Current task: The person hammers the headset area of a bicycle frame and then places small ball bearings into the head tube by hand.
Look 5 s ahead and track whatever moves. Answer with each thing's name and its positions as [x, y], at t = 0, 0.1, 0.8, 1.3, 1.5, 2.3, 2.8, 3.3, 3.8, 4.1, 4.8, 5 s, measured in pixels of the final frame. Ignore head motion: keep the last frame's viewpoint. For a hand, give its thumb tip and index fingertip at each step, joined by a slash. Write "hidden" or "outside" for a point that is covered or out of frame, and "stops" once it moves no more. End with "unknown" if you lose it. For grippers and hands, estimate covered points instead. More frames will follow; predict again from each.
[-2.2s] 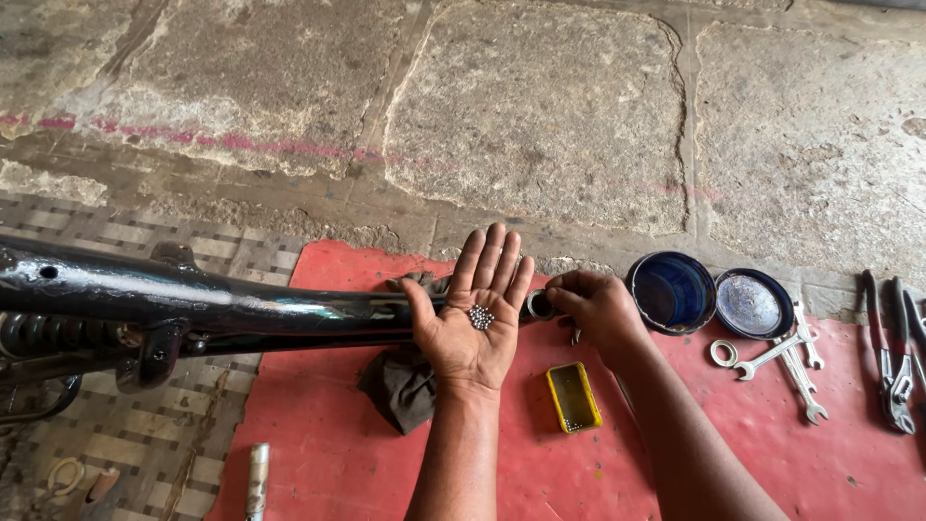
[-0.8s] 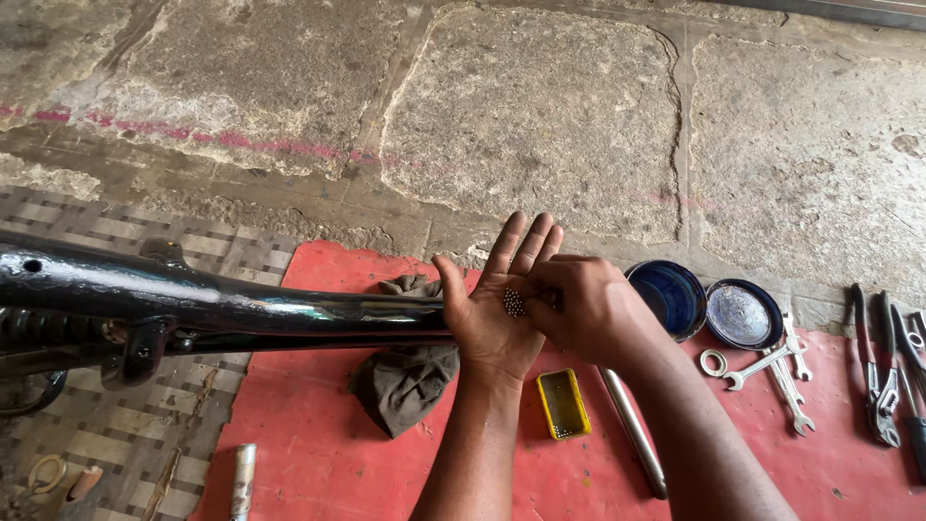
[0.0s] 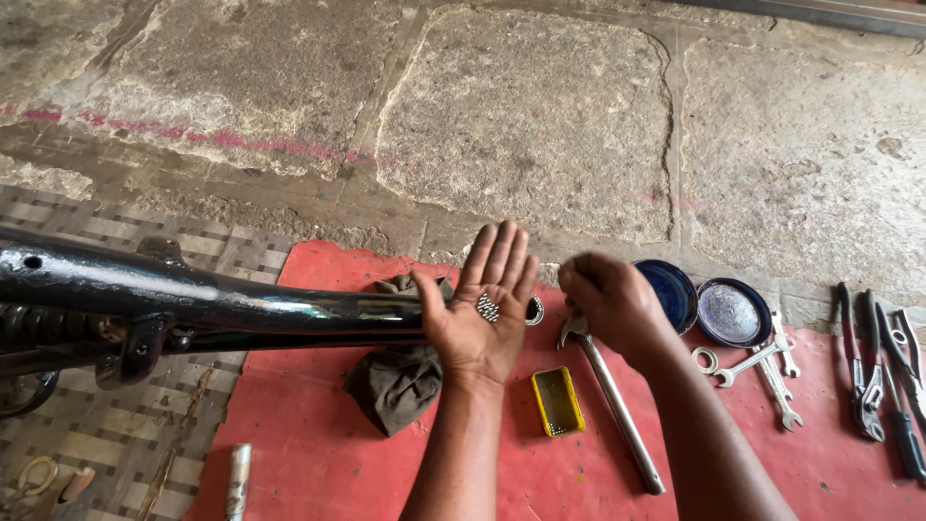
bunch of small steel ball bearings: [488, 308] [483, 311] [486, 313] [486, 315] [487, 314] [485, 315] [478, 306] [469, 323] [481, 319] [479, 317] [484, 316] [475, 315]
left hand: [405, 273]/[492, 227] [401, 276]/[485, 228] [405, 277]/[492, 232] [403, 278]/[492, 232] [401, 278]/[493, 231] [403, 278]/[493, 234] [393, 271]/[491, 222] [387, 289]/[476, 239] [399, 282]/[488, 234] [400, 280]/[486, 235] [403, 277]/[497, 236] [395, 277]/[484, 233]
right hand: [565, 281]/[562, 283] [564, 297]/[561, 302] [553, 308]/[547, 311] [548, 310]/[546, 309] [548, 304]/[546, 309] [550, 270]/[555, 259] [495, 312]/[487, 293] [548, 295]/[550, 291] [543, 303]/[547, 300] [549, 288]/[550, 284] [500, 303]/[500, 289] [549, 297]/[552, 289]

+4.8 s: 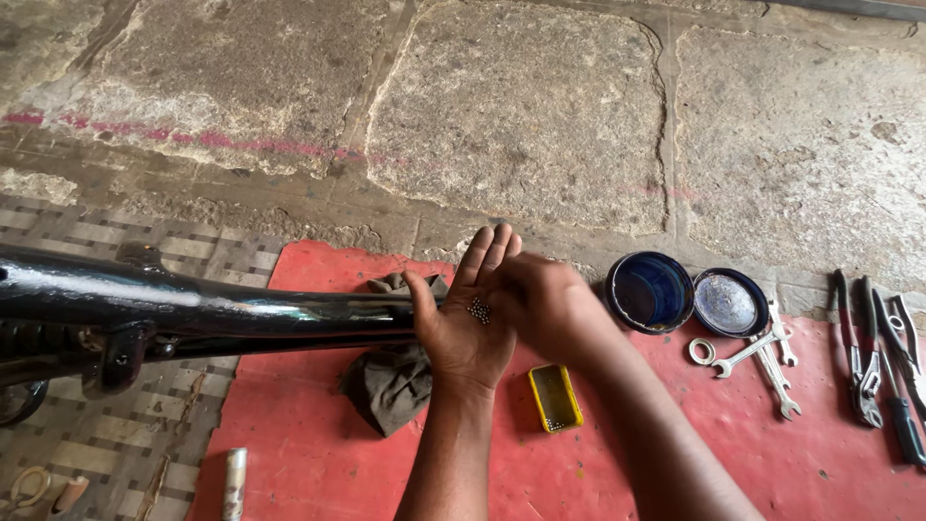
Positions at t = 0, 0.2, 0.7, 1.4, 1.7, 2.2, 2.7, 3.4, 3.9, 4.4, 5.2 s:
bunch of small steel ball bearings: [479, 311] [469, 310] [471, 308] [469, 311] [466, 312] [466, 309] [470, 313] [452, 308] stops
left hand: [396, 273]/[490, 230] [388, 274]/[477, 227] [387, 274]/[477, 226] [388, 277]/[476, 232] [382, 280]/[475, 229] [384, 276]/[482, 229] [394, 277]/[488, 236] [372, 276]/[458, 226] stops
right hand: [494, 298]/[494, 283] [545, 291]/[547, 282] [543, 314]/[541, 307] [507, 295]/[508, 279] [482, 320]/[468, 295] [484, 315]/[482, 298] [488, 320]/[489, 301] [538, 299]/[540, 289] [535, 300]/[535, 288] [536, 298]/[540, 282] [516, 275]/[513, 264]

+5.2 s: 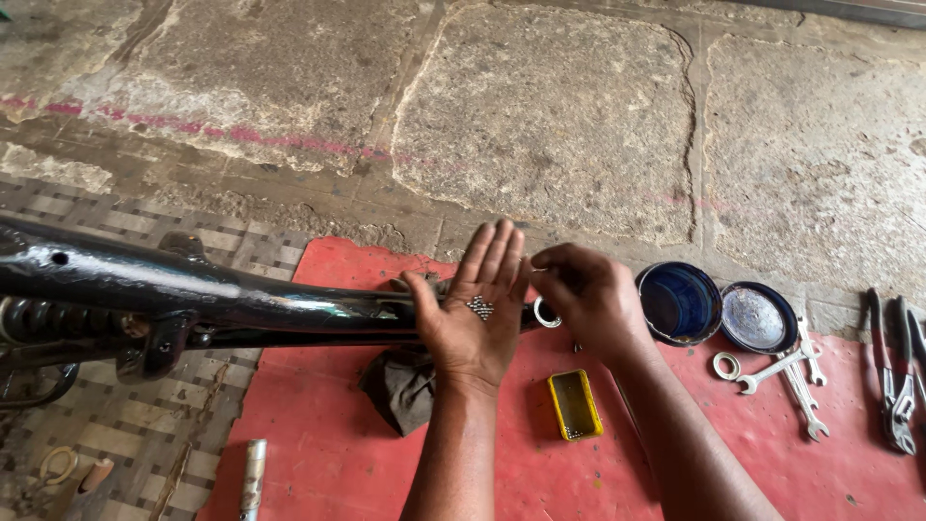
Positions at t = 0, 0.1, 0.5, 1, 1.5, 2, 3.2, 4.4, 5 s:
left hand: [397, 272]/[488, 225] [404, 271]/[501, 223] [404, 264]/[507, 215] [415, 265]/[503, 224] [394, 269]/[476, 216] stops
right hand: [538, 279]/[535, 267] [513, 292]/[513, 273] [504, 314]/[488, 286] [521, 288]/[517, 275] [554, 303]/[558, 306] [547, 308]/[550, 315] [495, 302]/[493, 286] [552, 318]/[557, 308] [562, 322]/[552, 314]

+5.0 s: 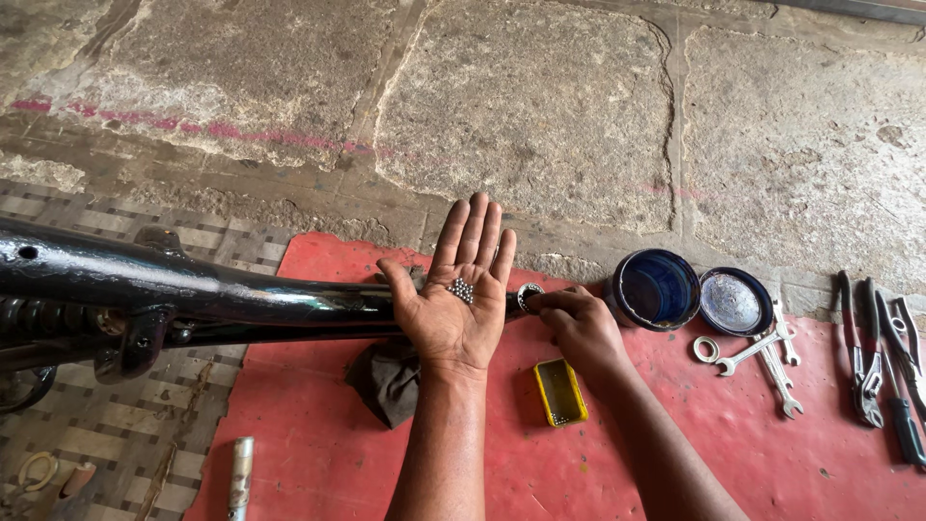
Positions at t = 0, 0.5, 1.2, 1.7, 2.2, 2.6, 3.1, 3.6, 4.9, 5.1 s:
bunch of small steel ball bearings: [460, 289] [460, 289] [444, 291] [445, 306] [452, 304] [444, 301] [454, 296] [460, 293] [475, 288] [473, 288]
steel claw hammer: hidden [622, 393] [622, 393] [622, 393] [622, 393] [622, 393] [608, 365] [598, 343] [658, 402] [658, 402]
left hand: [369, 261]/[462, 201] [369, 262]/[461, 201] [350, 263]/[443, 199] [349, 269]/[458, 211] [353, 267]/[460, 210] [348, 269]/[448, 208] [359, 263]/[459, 205] [365, 260]/[464, 200] [386, 251]/[486, 202] [385, 252]/[485, 202]
right hand: [546, 311]/[535, 303] [540, 339]/[530, 297] [527, 368]/[526, 360] [474, 374]/[479, 364] [493, 369]/[505, 358] [569, 308]/[579, 306] [540, 310]/[547, 273] [596, 355]/[608, 342] [559, 319]/[556, 302] [565, 329]/[560, 309]

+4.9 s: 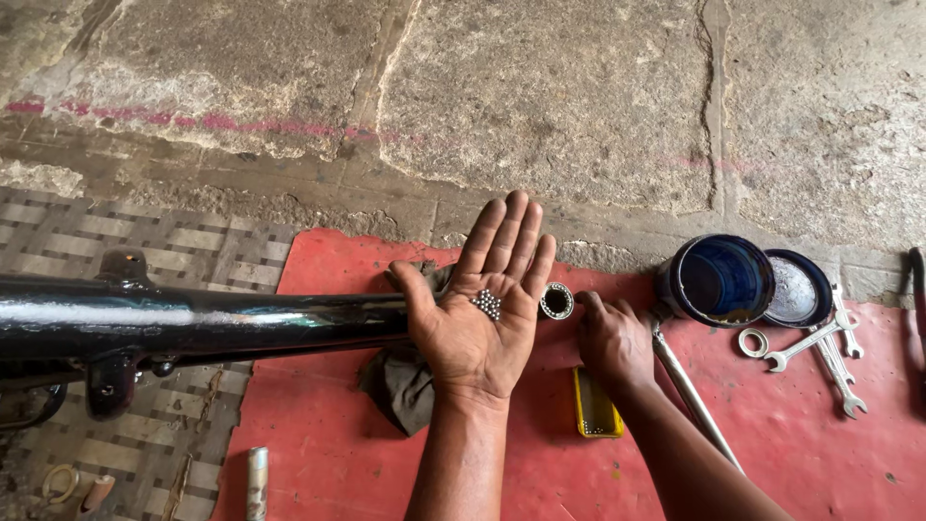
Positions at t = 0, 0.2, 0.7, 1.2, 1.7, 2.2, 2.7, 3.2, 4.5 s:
bunch of small steel ball bearings: [488, 304] [486, 304] [484, 310] [493, 308] [464, 307] [458, 309] [445, 373] [481, 367] [473, 345]
left hand: [384, 264]/[498, 202] [383, 265]/[497, 203] [376, 269]/[493, 203] [390, 267]/[506, 205] [356, 276]/[464, 204] [347, 279]/[457, 203] [303, 342]/[441, 242] [333, 329]/[461, 221] [384, 303]/[478, 246]
right hand: [583, 318]/[580, 299] [590, 328]/[584, 305] [597, 320]/[591, 313] [583, 325]/[584, 318] [577, 305]/[590, 279] [591, 316]/[579, 289] [582, 367]/[569, 313] [485, 442]/[466, 385] [577, 315]/[574, 301]

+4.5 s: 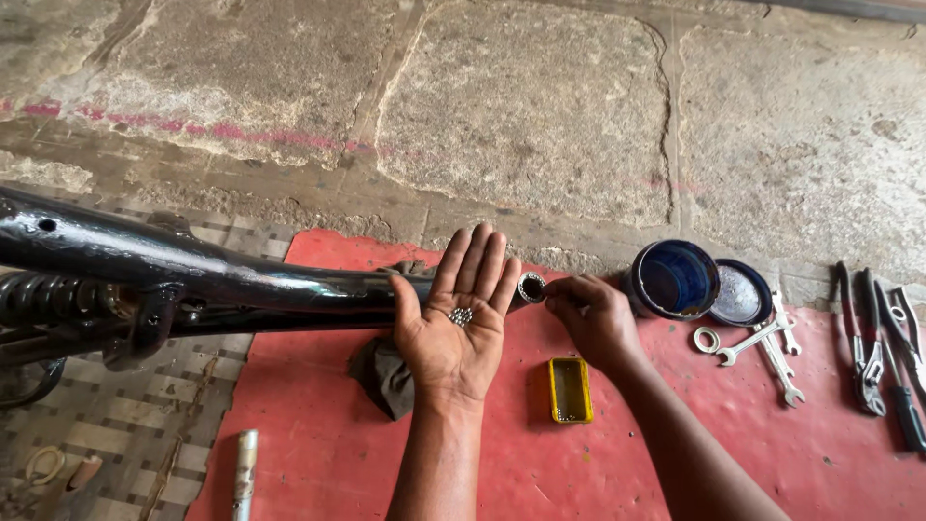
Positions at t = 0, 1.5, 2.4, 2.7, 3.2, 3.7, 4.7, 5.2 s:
right hand: [552, 304]/[549, 292] [481, 333]/[466, 307] [546, 300]/[547, 289] [539, 305]/[535, 294] [534, 288]/[536, 284] [537, 283]/[532, 291] [476, 322]/[468, 300] [480, 316]/[483, 301]

